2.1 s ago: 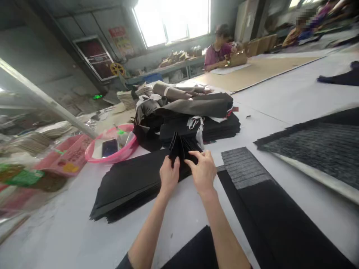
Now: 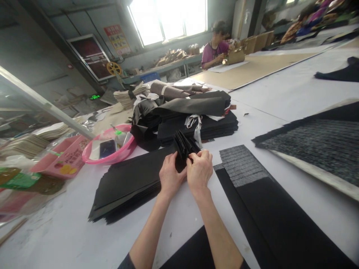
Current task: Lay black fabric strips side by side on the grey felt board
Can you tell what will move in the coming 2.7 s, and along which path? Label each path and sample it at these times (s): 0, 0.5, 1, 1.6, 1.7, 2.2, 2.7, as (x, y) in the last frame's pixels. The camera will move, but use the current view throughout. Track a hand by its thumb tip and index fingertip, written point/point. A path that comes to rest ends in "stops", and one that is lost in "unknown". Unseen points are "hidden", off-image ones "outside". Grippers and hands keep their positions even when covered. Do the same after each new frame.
bundle of black fabric strips: (141, 173) (143, 174) (142, 172) (106, 168) (50, 190) hidden outside
left hand: (186, 163)/(179, 152) (185, 161)/(180, 153) (178, 158)/(177, 158) (97, 172)/(100, 165) (37, 198)/(37, 186) unknown
right hand: (189, 158)/(188, 157) (190, 155)/(187, 155) (181, 156)/(177, 155) (183, 153)/(182, 151) (178, 151)/(176, 149) unknown

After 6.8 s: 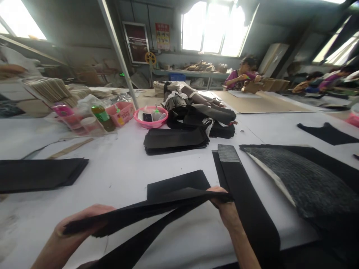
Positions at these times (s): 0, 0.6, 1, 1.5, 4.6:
bundle of black fabric strips: (151, 209) (175, 203) (176, 198) (182, 213) (55, 179)
left hand: (103, 219)/(107, 214) (122, 216)/(128, 209) (123, 207)/(127, 202) (119, 214)/(130, 211) unknown
right hand: (211, 196)/(210, 196) (207, 197)/(207, 192) (204, 185)/(207, 181) (206, 189)/(206, 190) (54, 172)/(62, 167)

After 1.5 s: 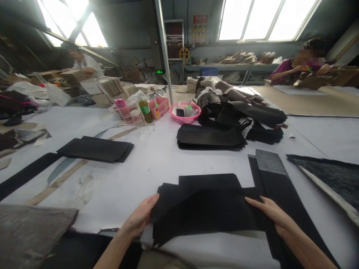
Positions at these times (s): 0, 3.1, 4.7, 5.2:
bundle of black fabric strips: (205, 211) (94, 146) hidden hidden
right hand: (245, 197)/(244, 198) (115, 150)/(119, 147) (146, 154)/(148, 153) (225, 160)/(224, 160)

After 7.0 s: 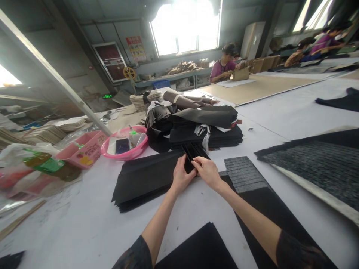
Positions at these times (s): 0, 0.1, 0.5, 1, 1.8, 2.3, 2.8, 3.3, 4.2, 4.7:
left hand: (194, 166)/(189, 155) (194, 165)/(189, 155) (188, 162)/(189, 159) (188, 162)/(188, 159) (189, 160)/(189, 158) (188, 160)/(188, 158) (190, 161)/(189, 156) (191, 162)/(189, 157) (191, 162)/(189, 156) (189, 161)/(188, 157)
right hand: (194, 162)/(192, 162) (194, 162)/(191, 161) (202, 161)/(202, 158) (198, 160)/(197, 160) (195, 167)/(189, 161) (201, 163)/(197, 158) (202, 163)/(199, 158) (196, 164)/(194, 156) (194, 161)/(193, 156) (194, 164)/(197, 155)

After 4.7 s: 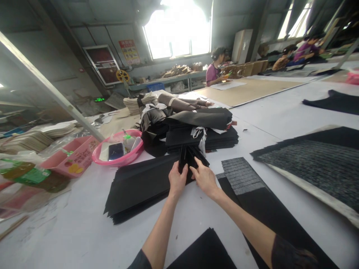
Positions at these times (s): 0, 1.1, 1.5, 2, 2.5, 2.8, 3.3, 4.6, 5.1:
right hand: (192, 167)/(194, 158) (188, 171)/(184, 163) (201, 165)/(201, 157) (190, 176)/(187, 163) (195, 175)/(196, 167) (193, 174)/(195, 166) (196, 176)/(196, 167) (201, 172)/(202, 167) (200, 171)/(202, 166)

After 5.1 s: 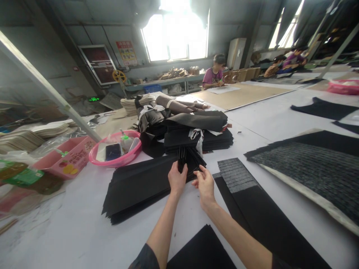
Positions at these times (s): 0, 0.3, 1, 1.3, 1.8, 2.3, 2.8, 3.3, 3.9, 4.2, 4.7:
bundle of black fabric strips: (149, 180) (149, 180) (149, 180) (148, 180) (149, 180) (125, 164) hidden outside outside outside outside
left hand: (185, 164)/(184, 162) (185, 164)/(184, 163) (185, 165)/(184, 162) (188, 166)/(183, 162) (182, 159)/(181, 162) (113, 170)/(121, 167) unknown
right hand: (198, 171)/(199, 166) (198, 169)/(198, 167) (191, 167)/(190, 166) (190, 170)/(184, 164) (184, 176)/(182, 166) (133, 194)/(145, 171) outside outside outside outside outside/(229, 266)

